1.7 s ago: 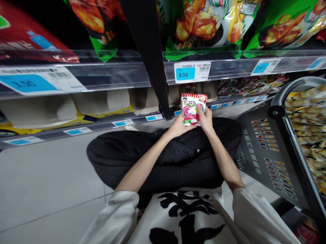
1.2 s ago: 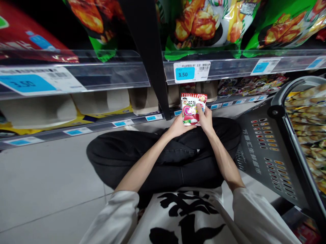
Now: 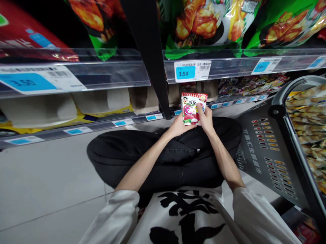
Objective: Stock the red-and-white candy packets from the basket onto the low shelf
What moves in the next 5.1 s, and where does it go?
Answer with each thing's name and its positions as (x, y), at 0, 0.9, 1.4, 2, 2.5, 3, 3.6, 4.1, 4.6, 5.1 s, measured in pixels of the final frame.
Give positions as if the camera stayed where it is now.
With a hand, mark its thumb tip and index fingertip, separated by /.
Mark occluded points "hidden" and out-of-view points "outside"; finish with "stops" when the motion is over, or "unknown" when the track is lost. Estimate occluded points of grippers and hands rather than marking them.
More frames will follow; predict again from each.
left hand: (196, 126)/(192, 113) (196, 126)/(192, 113) (196, 123)/(185, 102) (193, 120)/(190, 105) (198, 123)/(199, 126) (199, 127)/(200, 128) stops

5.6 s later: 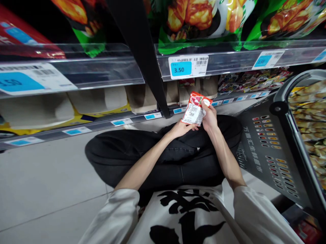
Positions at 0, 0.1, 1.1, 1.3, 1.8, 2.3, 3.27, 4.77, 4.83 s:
red-and-white candy packet: (196, 109) (196, 109) (196, 109) (196, 109) (196, 109) (198, 109) (196, 108) (191, 104) (191, 103)
left hand: (197, 125)/(198, 127) (197, 125)/(198, 127) (197, 125)/(198, 127) (197, 125)/(198, 127) (197, 125)/(198, 127) (198, 125)/(199, 129) (189, 117)/(197, 106) (195, 124)/(196, 112) (195, 122)/(195, 112)

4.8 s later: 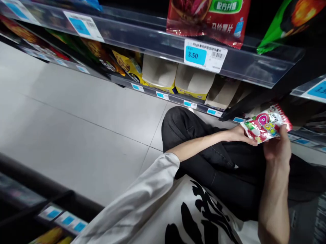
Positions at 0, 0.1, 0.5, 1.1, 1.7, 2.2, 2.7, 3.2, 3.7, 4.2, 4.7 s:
red-and-white candy packet: (266, 125) (265, 124) (262, 129) (264, 130) (263, 130) (264, 130) (259, 130) (258, 130) (258, 130) (298, 141) (303, 143)
left hand: (258, 146)/(263, 135) (258, 145)/(262, 134) (251, 147)/(254, 140) (255, 149)/(252, 150) (253, 148)/(249, 149) (253, 148)/(250, 150) (251, 148)/(246, 149) (250, 147)/(245, 149) (250, 147)/(246, 149) (253, 154)/(260, 150) (253, 153)/(259, 148)

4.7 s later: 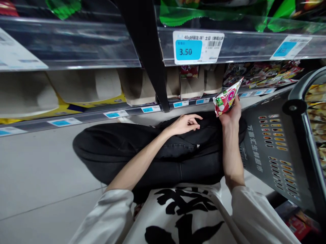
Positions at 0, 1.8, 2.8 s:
red-and-white candy packet: (227, 98) (195, 110) (244, 108)
left hand: (200, 126)/(203, 120) (186, 123)/(200, 116) (187, 102)/(192, 97)
right hand: (235, 92)/(230, 92) (198, 102)/(193, 104) (254, 97)/(253, 94)

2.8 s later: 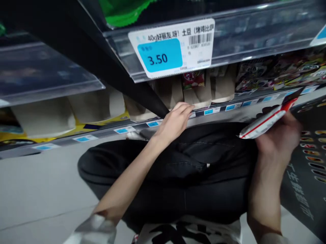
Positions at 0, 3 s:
left hand: (190, 116)/(197, 110) (218, 97)/(219, 96)
right hand: (283, 105)/(281, 101) (269, 116)/(270, 103)

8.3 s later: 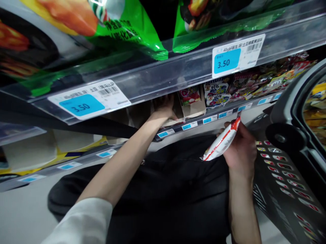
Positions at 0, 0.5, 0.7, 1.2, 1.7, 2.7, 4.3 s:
red-and-white candy packet: (222, 141) (206, 130) (183, 137) (173, 154) (166, 142) (177, 143) (182, 146)
left hand: (181, 118)/(176, 95) (178, 139)/(180, 122) (178, 160)/(175, 135) (164, 164)/(173, 148) (161, 163)/(172, 153) (176, 163)/(180, 156) (169, 165)/(177, 158)
right hand: (233, 125)/(228, 115) (220, 120)/(214, 122) (197, 124)/(194, 125) (165, 146)/(169, 140) (174, 135)/(184, 132) (183, 130)/(186, 131) (184, 126)/(185, 132)

